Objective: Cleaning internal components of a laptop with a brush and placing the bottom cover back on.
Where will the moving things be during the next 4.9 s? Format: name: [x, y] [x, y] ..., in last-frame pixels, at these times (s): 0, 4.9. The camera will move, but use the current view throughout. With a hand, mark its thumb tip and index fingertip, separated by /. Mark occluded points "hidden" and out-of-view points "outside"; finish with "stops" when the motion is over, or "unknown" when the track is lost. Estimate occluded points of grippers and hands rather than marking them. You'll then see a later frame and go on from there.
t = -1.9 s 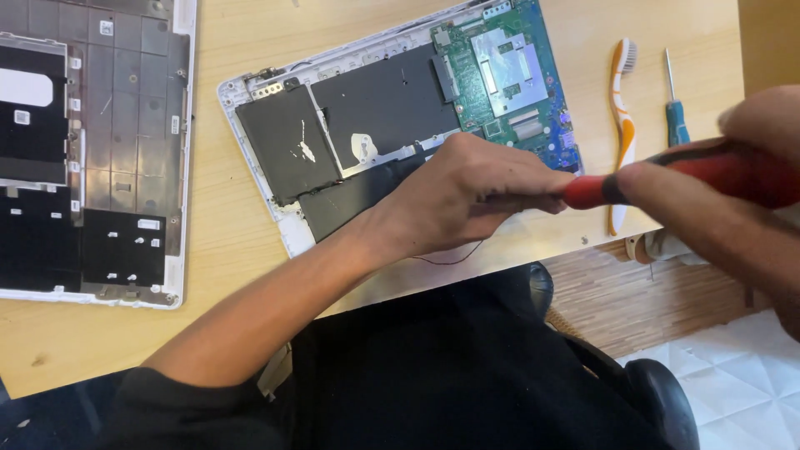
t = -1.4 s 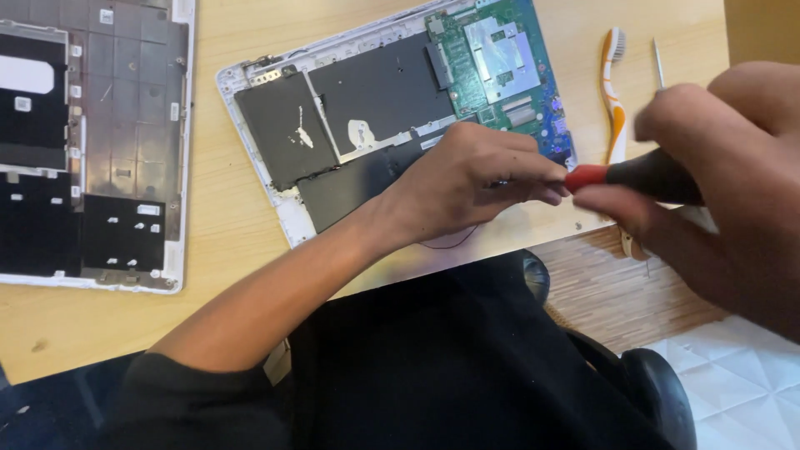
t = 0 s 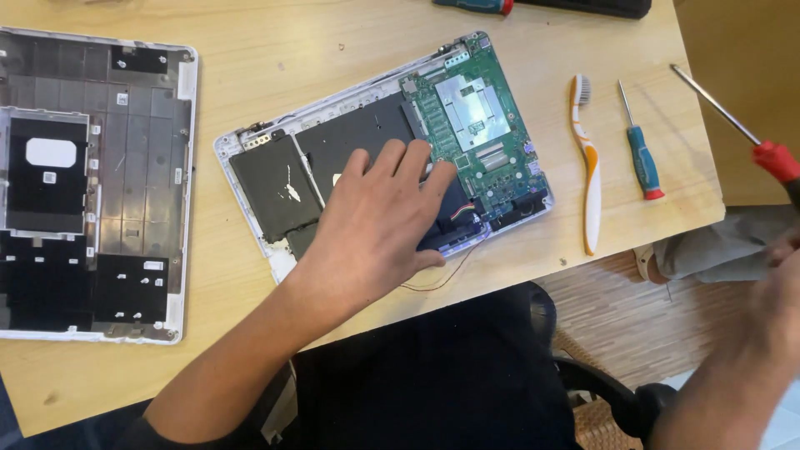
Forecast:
large red and black screwdriver: [775, 160] [686, 124]
opened white laptop with exposed internals: [385, 166] [382, 182]
left hand: [442, 260]/[434, 182] [308, 160]/[304, 116]
right hand: outside [694, 165]/[705, 169]

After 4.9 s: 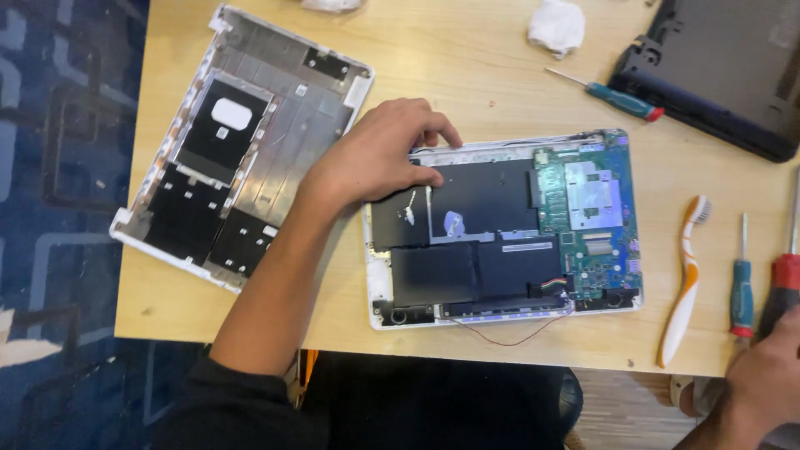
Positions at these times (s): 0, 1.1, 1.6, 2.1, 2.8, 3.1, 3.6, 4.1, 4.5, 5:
large red and black screwdriver: [788, 270] [748, 269] stops
orange and white toothbrush: [690, 278] [690, 278] [665, 280] [701, 306] [699, 301] [692, 298] [693, 298] [718, 309] [658, 241] [632, 216]
opened white laptop with exposed internals: [502, 230] [508, 257] [500, 252] stops
left hand: [443, 188]/[455, 152] [477, 172]/[486, 169] [471, 166]/[483, 168] [450, 198]/[457, 179] [443, 191]/[436, 163] [399, 192]/[424, 190] [433, 184]/[424, 172] [447, 167]/[437, 168] [533, 269]/[562, 235] [536, 270]/[564, 234]
right hand: [786, 313]/[796, 320] [763, 344]/[770, 344] [652, 286]/[672, 274] [696, 299]/[715, 301] [693, 292]/[716, 296] [687, 290]/[710, 294] [686, 292]/[709, 293] [704, 310]/[733, 308] [664, 253]/[651, 228] [628, 245]/[630, 223]

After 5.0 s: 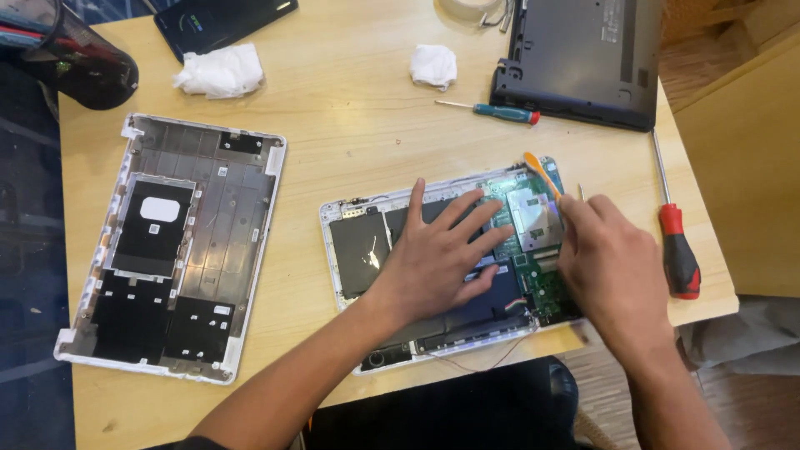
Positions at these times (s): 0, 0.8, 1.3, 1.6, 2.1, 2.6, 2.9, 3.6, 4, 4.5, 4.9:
orange and white toothbrush: [560, 200] [542, 207] [575, 167] [559, 167] [561, 160] [534, 169] [472, 178] [510, 172] [421, 186] [455, 188] [437, 194]
left hand: [495, 270]/[509, 231] [495, 270]/[508, 234] [494, 266]/[503, 237] [493, 264]/[502, 236] [488, 265]/[500, 234] [491, 264]/[500, 236] [499, 269]/[502, 236] [502, 282]/[499, 239] [507, 272]/[500, 241] [504, 279]/[502, 239] [504, 276]/[496, 242]
right hand: [567, 226]/[563, 206] [545, 227]/[543, 209] [589, 164]/[573, 166] [580, 165]/[553, 162] [570, 157]/[554, 156] [542, 167]/[529, 163] [483, 179]/[467, 170] [527, 170]/[506, 163] [434, 186]/[426, 193] [474, 181]/[453, 181] [449, 191]/[435, 189]

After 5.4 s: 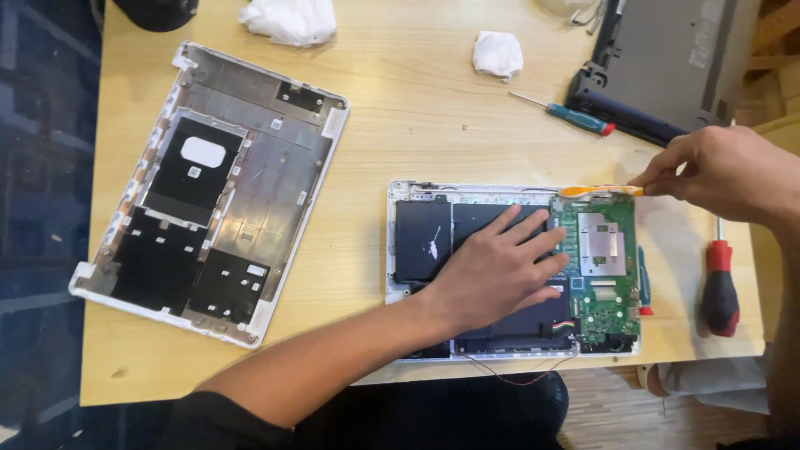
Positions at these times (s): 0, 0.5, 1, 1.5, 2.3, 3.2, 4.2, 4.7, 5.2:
orange and white toothbrush: [638, 191] [667, 199] [698, 194] [664, 207] [489, 183] [438, 218] [448, 199] [558, 350] [589, 350]
left hand: [554, 296]/[563, 259] [556, 294]/[567, 262] [559, 293]/[570, 263] [558, 295]/[571, 266] [556, 316]/[556, 296] [554, 293]/[539, 298] [571, 386]/[567, 379] [501, 185]/[490, 187] [495, 196]/[477, 201]
right hand: [648, 188]/[639, 186] [680, 199]/[676, 198] [705, 195]/[700, 185] [679, 208]/[664, 202] [504, 184]/[485, 172] [455, 213]/[432, 206] [465, 208]/[451, 195] [561, 373]/[557, 349] [590, 363]/[600, 340]

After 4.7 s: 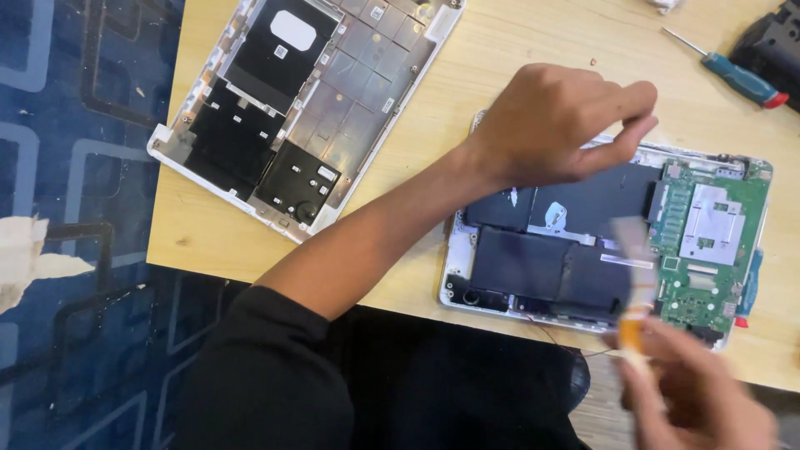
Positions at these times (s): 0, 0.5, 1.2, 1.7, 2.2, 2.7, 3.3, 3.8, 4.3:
orange and white toothbrush: [631, 331] [672, 339] [789, 264] outside stops
small teal screwdriver with red cap: [755, 267] [755, 267] [755, 267] outside [481, 282] [470, 268] [469, 276] [475, 276] [495, 252]
opened white laptop with exposed internals: [604, 235] [604, 235] [581, 222] [589, 192] [603, 199] stops
left hand: [647, 125]/[628, 125] [624, 141]/[599, 142] [636, 234]/[689, 187] [641, 179]/[681, 155] [611, 108]/[622, 116] [587, 117]/[601, 108] [580, 117]/[594, 104] [584, 121]/[597, 109] [586, 117]/[601, 107]
right hand: [631, 355]/[632, 330] [672, 353]/[695, 332] [796, 283]/outside [798, 329]/outside [500, 316]/[491, 289] [475, 294]/[470, 272] [478, 307]/[467, 282] [485, 305]/[475, 284] [554, 292]/[509, 255]

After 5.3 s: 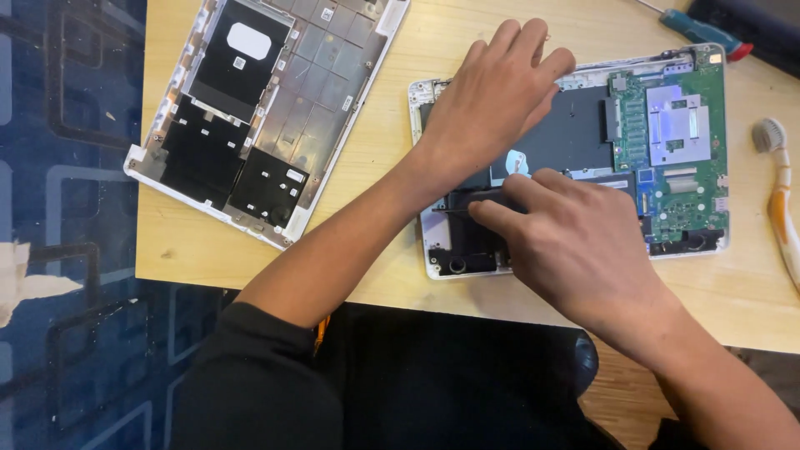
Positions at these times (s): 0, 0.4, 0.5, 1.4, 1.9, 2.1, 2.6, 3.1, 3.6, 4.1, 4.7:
small teal screwdriver with red cap: [465, 211] [459, 211] [452, 215] [441, 247] [445, 255] [440, 251] [437, 255] [442, 268] [442, 253] [445, 257] [452, 262]
left hand: [540, 86]/[550, 70] [540, 82]/[549, 65] [540, 81]/[552, 62] [525, 71]/[546, 65] [510, 77]/[539, 66] [503, 76]/[542, 60] [504, 79]/[540, 62] [505, 89]/[543, 69] [510, 83]/[542, 68] [510, 80]/[548, 61] [512, 77]/[555, 53]
right hand: [529, 215]/[488, 216] [520, 225]/[471, 207] [511, 227]/[460, 211] [461, 263]/[437, 243] [471, 278]/[438, 243] [467, 284]/[434, 244] [450, 274]/[431, 248] [467, 294]/[442, 267] [464, 277]/[437, 246] [471, 287]/[444, 253] [473, 291]/[447, 253]

